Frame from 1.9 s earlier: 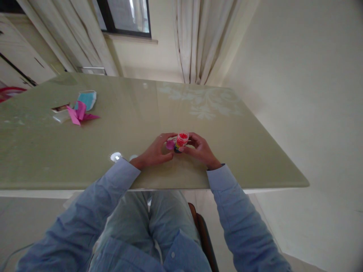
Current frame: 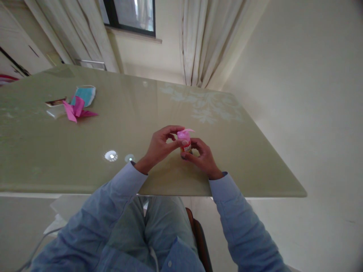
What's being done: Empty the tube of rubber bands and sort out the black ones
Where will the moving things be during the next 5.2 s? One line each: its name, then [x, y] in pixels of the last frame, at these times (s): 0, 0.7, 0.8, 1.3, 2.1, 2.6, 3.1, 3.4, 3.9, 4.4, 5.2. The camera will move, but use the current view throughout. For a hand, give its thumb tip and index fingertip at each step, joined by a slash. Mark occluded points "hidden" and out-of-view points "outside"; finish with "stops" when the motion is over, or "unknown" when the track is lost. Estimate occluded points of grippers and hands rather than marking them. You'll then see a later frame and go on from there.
clear tube of colorful rubber bands: [185, 148] [186, 149] [187, 150] [187, 150] [189, 151] [188, 151] [188, 152] [188, 153] [188, 153] [194, 153] [187, 136]
pink cap with loop: [184, 135] [183, 135] [183, 134] [185, 132] [185, 133] [185, 134] [185, 135] [184, 135] [184, 135] [184, 136] [170, 128]
left hand: [187, 142]/[184, 130] [189, 141]/[184, 130] [190, 141]/[184, 130] [189, 138]/[185, 129] [188, 138]/[187, 130] [186, 134]/[191, 130] [185, 133]/[189, 131] [185, 136]/[186, 128] [186, 136]/[186, 131] [186, 137]/[186, 132] [174, 126]/[169, 123]
right hand: [182, 154]/[185, 143] [182, 154]/[186, 144] [182, 153]/[187, 143] [184, 153]/[187, 144] [185, 154]/[185, 143] [186, 154]/[184, 145] [185, 154]/[184, 145] [185, 155]/[184, 146] [186, 154]/[184, 147] [197, 142]/[186, 139] [193, 145]/[196, 133]

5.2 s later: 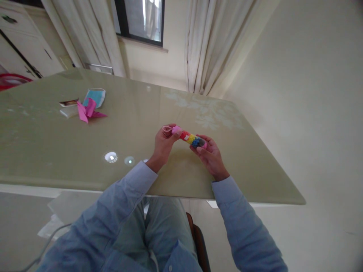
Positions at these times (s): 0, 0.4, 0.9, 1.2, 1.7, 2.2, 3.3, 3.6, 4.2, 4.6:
clear tube of colorful rubber bands: [192, 140] [194, 142] [192, 140] [194, 142] [194, 143] [195, 143] [191, 143] [190, 147] [194, 145] [188, 149]
left hand: [181, 130]/[175, 127] [185, 135]/[180, 128] [183, 133]/[176, 128] [184, 135]/[179, 128] [185, 136]/[180, 130] [185, 136]/[180, 129] [181, 132]/[177, 129] stops
right hand: [198, 148]/[201, 137] [208, 139]/[194, 153] [204, 141]/[200, 137] [207, 140]/[197, 153] [208, 139]/[195, 143] [209, 139]/[195, 156] [196, 149]/[197, 139] [200, 146]/[194, 154] [202, 143]/[192, 155] [195, 150]/[188, 149]

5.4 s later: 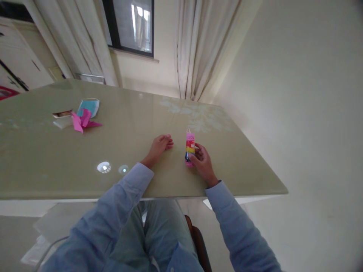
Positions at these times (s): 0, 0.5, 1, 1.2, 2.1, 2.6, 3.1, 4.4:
clear tube of colorful rubber bands: [190, 151] [224, 158] [225, 160] [227, 151] [235, 155] stops
pink cap with loop: [190, 137] [221, 147] [222, 149] [228, 139] [243, 147] stops
left hand: [172, 133]/[171, 139] [175, 142]/[173, 144] [176, 146]/[174, 147] [176, 146]/[174, 147] [176, 147]/[175, 147] [164, 156]/[168, 159] [158, 156]/[160, 158] [157, 155]/[160, 157]
right hand: [189, 154]/[193, 144] [222, 157]/[223, 154] [220, 158]/[224, 159] [223, 152]/[225, 148] [229, 160]/[236, 151] [198, 164]/[194, 168] [177, 149]/[173, 152] [177, 149]/[174, 151]

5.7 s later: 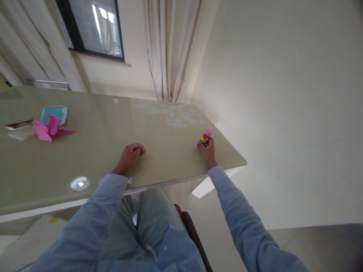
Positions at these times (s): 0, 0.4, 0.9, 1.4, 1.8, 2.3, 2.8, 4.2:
clear tube of colorful rubber bands: [204, 141] [177, 153] [175, 146] [189, 141] stops
pink cap with loop: [209, 132] [177, 136] [176, 133] [193, 133] [191, 131] stops
right hand: [198, 141]/[204, 138] [181, 155]/[171, 146] [171, 150]/[175, 139] [184, 143]/[189, 137] [184, 142]/[188, 137] [155, 145]/[159, 155] [151, 144]/[157, 153] [197, 141]/[195, 147]

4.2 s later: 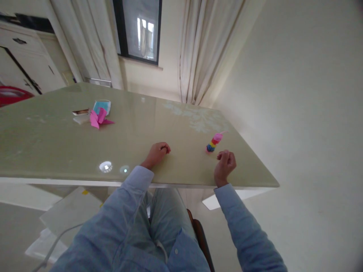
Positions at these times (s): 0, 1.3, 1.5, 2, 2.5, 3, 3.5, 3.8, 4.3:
clear tube of colorful rubber bands: [213, 145] [165, 137] [165, 139] stops
pink cap with loop: [218, 138] [171, 128] [172, 130] [172, 131] [172, 131] [174, 131] stops
left hand: [165, 150]/[169, 152] [168, 137]/[166, 136] [169, 141]/[167, 140] [170, 143]/[169, 142] stops
right hand: [225, 150]/[221, 155] [169, 126]/[172, 131] [170, 127]/[174, 133] [172, 130]/[168, 129] [170, 128]/[172, 132] [171, 129]/[172, 127] [172, 129]/[173, 125] stops

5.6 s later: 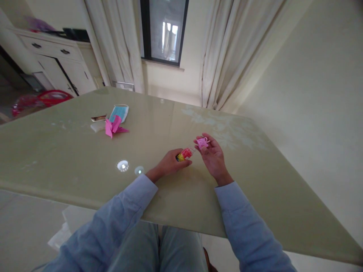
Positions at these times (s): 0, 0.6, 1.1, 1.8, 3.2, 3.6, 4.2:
clear tube of colorful rubber bands: [181, 156] [162, 141] [169, 144] [175, 148] [190, 144] [183, 139] [175, 140]
pink cap with loop: [202, 143] [203, 147] [205, 148] stops
left hand: [191, 162]/[186, 161] [163, 131]/[164, 134] [171, 139]/[171, 135] [178, 141]/[181, 138] [186, 153]/[182, 141] [190, 153]/[188, 146] [187, 150]/[185, 147]
right hand: [202, 147]/[203, 135] [199, 145]/[201, 143] [203, 151]/[204, 143] [194, 149]/[196, 141] [196, 147]/[203, 135] [191, 152]/[195, 136] [189, 150]/[186, 149]

